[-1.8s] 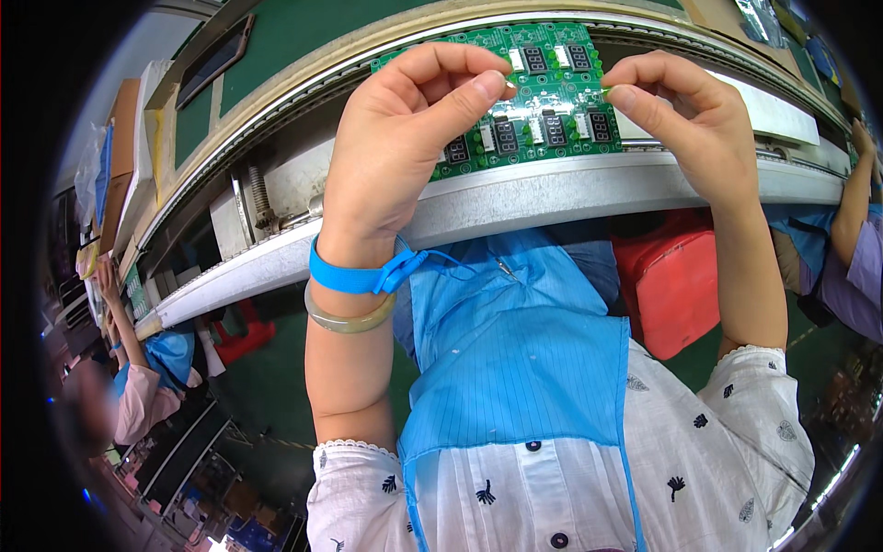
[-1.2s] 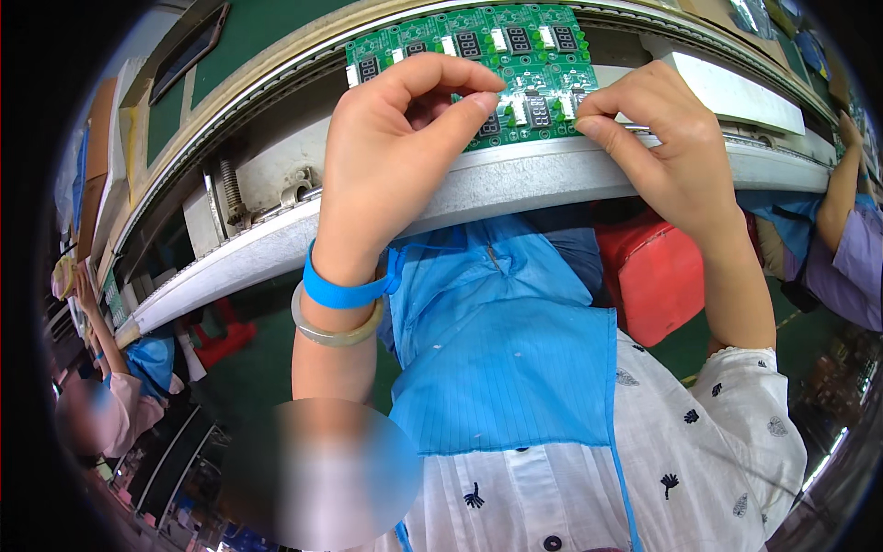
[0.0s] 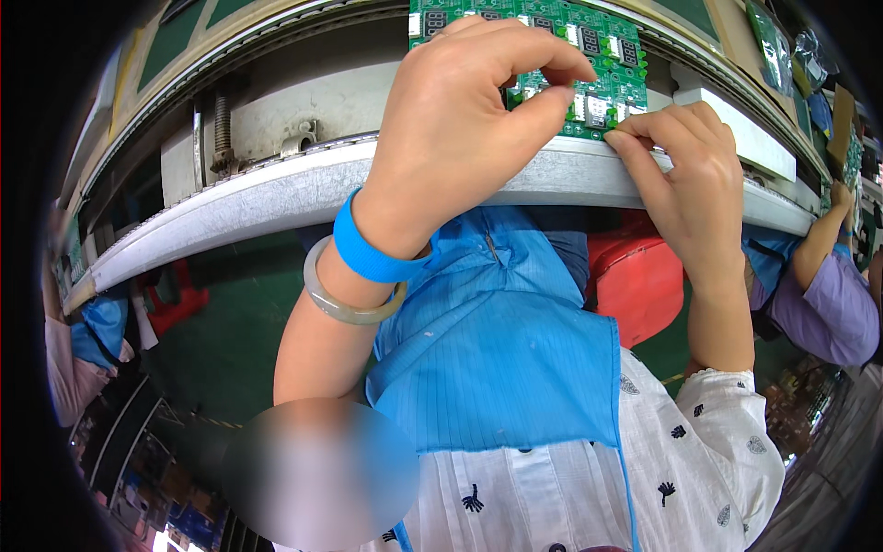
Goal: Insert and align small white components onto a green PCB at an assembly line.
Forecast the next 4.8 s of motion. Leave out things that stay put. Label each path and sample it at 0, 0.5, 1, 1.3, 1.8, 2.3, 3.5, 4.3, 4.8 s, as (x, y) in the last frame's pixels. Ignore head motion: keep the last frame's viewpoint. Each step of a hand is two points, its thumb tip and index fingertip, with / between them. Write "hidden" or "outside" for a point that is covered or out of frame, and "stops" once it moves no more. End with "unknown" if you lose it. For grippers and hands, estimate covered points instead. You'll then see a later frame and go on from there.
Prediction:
small green LED: (574, 88) (581, 112) (582, 121) (585, 125) (581, 123) (579, 125) hidden hidden hidden
left hand: (559, 91)/(576, 75) (559, 118)/(584, 101) (563, 124)/(586, 118) (565, 127)/(587, 126) (568, 129)/(587, 122) (564, 128)/(582, 122) outside outside (640, 98)/(640, 73)
right hand: (622, 139)/(632, 132) (659, 104)/(671, 105) (659, 96)/(665, 98) (679, 96)/(680, 100) (679, 99)/(678, 108) (701, 107)/(694, 116) outside outside (694, 107)/(684, 88)

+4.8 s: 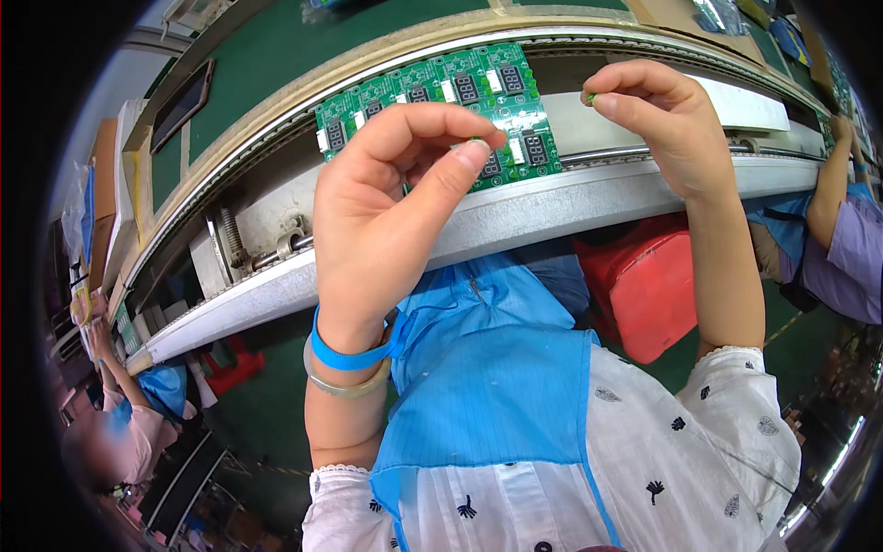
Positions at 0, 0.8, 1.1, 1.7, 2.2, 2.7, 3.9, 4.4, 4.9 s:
small green LED: (589, 98) (554, 141) (551, 140) hidden hidden hidden hidden hidden hidden
small green LED: (481, 142) (491, 157) (498, 154) (507, 160) (534, 154) (604, 107) (558, 150) stops
left hand: (479, 150)/(478, 120) (482, 168)/(483, 145) (489, 165)/(489, 143) (498, 169)/(502, 145) (526, 154)/(496, 90) outside outside outside (472, 85)/(482, 69)
right hand: (599, 103)/(583, 86) (569, 143)/(561, 129) (567, 142)/(560, 130) (573, 137)/(566, 118) (545, 164)/(531, 136) (611, 112)/(605, 89) (572, 154)/(571, 143) stops

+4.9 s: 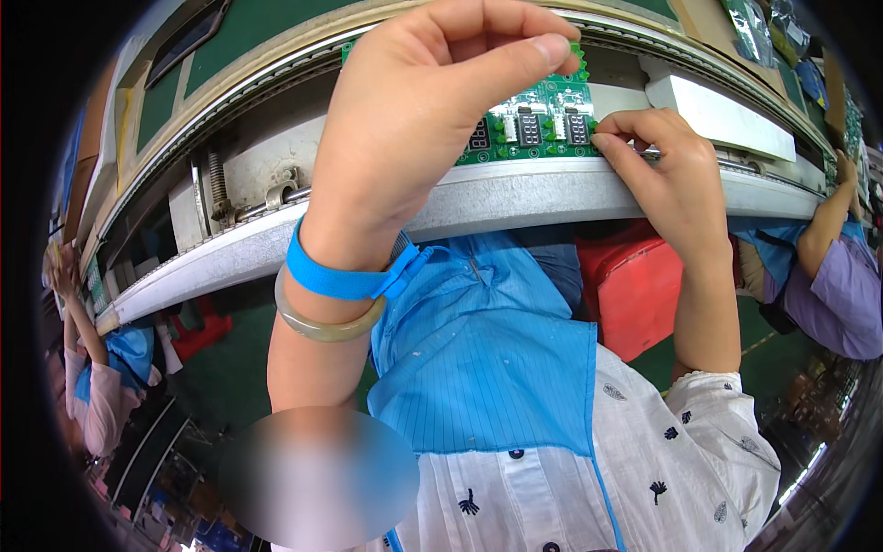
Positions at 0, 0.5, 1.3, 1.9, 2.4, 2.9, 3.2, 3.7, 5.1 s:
green circuit board panel with digit displays: (472, 97) (472, 97) (472, 97) (472, 97) (472, 97) (477, 81) (505, 75) (686, 97) (763, 138)
small green LED: hidden (592, 126) (625, 139) (599, 144) hidden hidden hidden hidden hidden
left hand: (550, 47)/(558, 35) (583, 136)/(592, 100) (474, 100)/(482, 75) (362, 95)/(364, 73) (336, 112)/(335, 88) (224, 161)/(232, 141) (235, 152)/(243, 131) (243, 150)/(251, 132) (258, 153)/(265, 141)
right hand: (609, 141)/(610, 130) (620, 144)/(623, 119) (632, 148)/(630, 131) (611, 149)/(616, 141) (638, 133)/(641, 128) (292, 222)/(309, 182) (319, 199)/(378, 164) (563, 92)/(589, 108) (782, 193)/(781, 186)

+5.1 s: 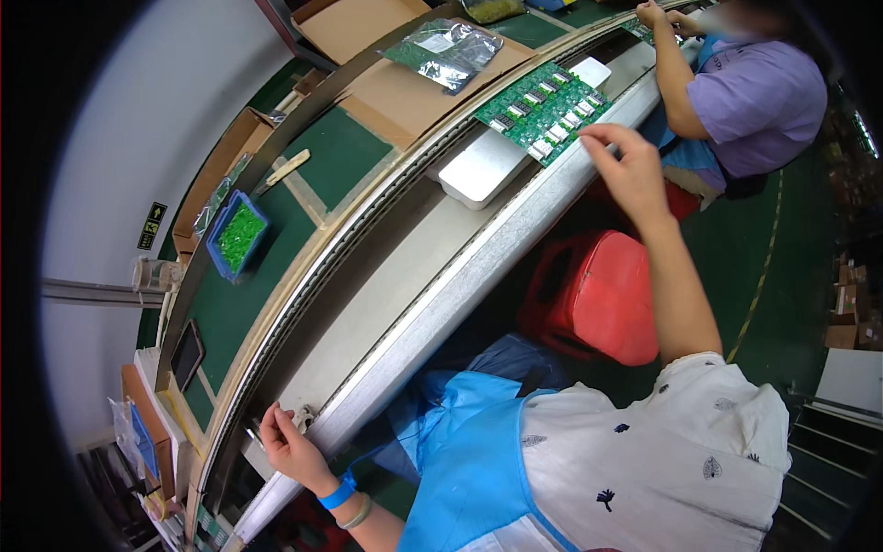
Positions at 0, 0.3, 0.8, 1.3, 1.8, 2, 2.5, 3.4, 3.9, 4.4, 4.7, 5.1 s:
left hand: (278, 412)/(277, 403) (280, 418)/(278, 409) (285, 423)/(284, 414) (287, 426)/(284, 416) (290, 430)/(286, 418) (290, 430)/(288, 418) (292, 428)/(291, 416) (282, 426)/(277, 415) stops
right hand: (581, 143)/(580, 135) (586, 144)/(586, 139) (581, 145)/(584, 142) (579, 145)/(585, 142) (580, 146)/(589, 142) (580, 146)/(590, 142) (589, 137)/(588, 136) (582, 146)/(573, 136) (570, 151)/(560, 136) (570, 148)/(561, 133) (567, 150)/(564, 135) (578, 149)/(582, 138)

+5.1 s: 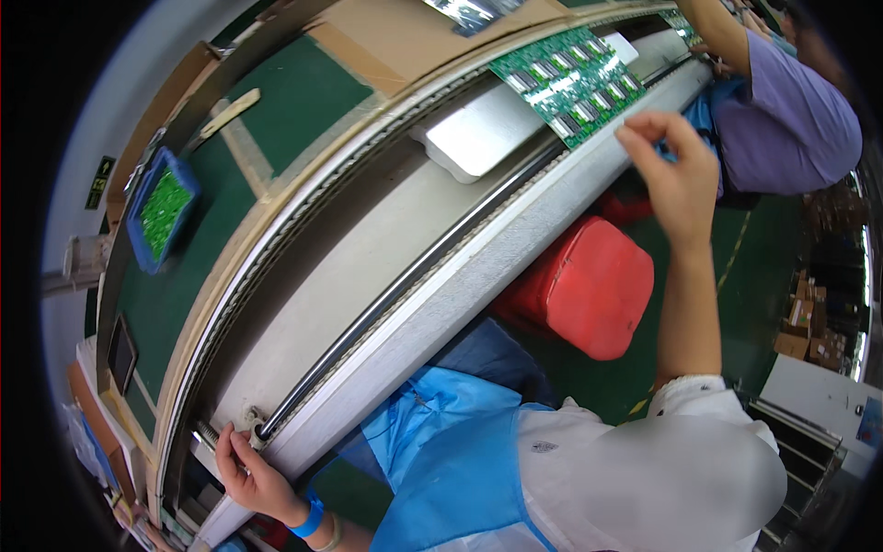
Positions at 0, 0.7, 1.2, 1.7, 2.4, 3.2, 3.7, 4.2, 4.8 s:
green circuit board panel with digit displays: hidden outside outside outside (178, 537) (179, 527) (182, 517) (189, 507) (217, 439)
left hand: (231, 440)/(225, 426) (239, 419)/(234, 415) (228, 449)/(224, 440) (184, 496)/(183, 498) (182, 499)/(184, 508) (189, 482)/(190, 496) (197, 462)/(198, 477) (218, 444)/(203, 453) (331, 379)/(258, 361)
right hand: (614, 140)/(620, 127) (501, 207)/(484, 182) (496, 186)/(481, 165) (492, 233)/(478, 209) (524, 218)/(499, 186) (506, 219)/(500, 189) (529, 203)/(520, 173) (512, 224)/(493, 189) (480, 274)/(473, 231)

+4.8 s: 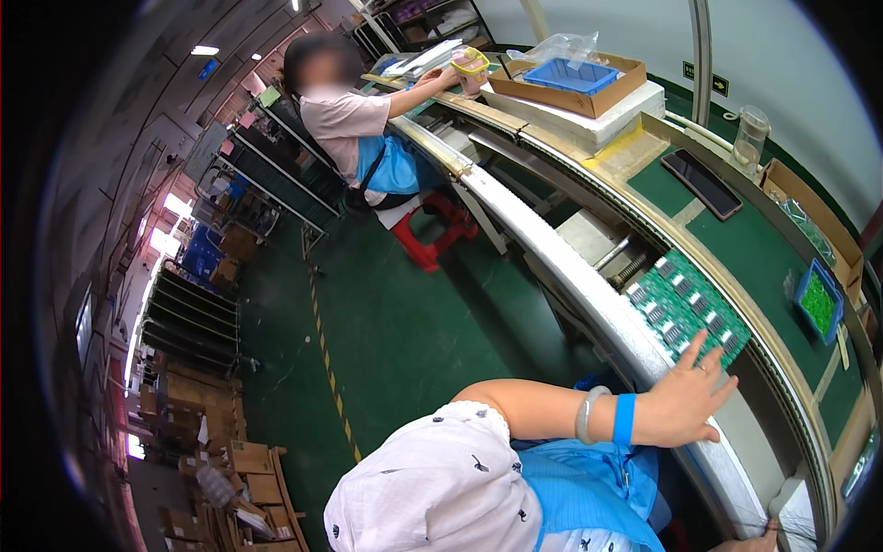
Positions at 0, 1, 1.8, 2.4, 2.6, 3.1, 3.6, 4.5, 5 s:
green circuit board panel with digit displays: (686, 313) (748, 395) (741, 398) stops
left hand: (713, 439)/(732, 376) (733, 441)/(755, 396) (717, 353)/(705, 338) (718, 353)/(705, 343) (715, 350)/(704, 339) (717, 354)/(705, 342) (716, 355)/(705, 343) (703, 348)/(705, 335) (783, 310)/(782, 293)
right hand: (773, 535)/(776, 524) (773, 532)/(779, 516) (770, 537)/(776, 522) (771, 533)/(775, 518) (770, 529)/(774, 516) (767, 543)/(773, 528) (769, 535)/(779, 528) (768, 545)/(775, 533) (849, 406)/(853, 392)

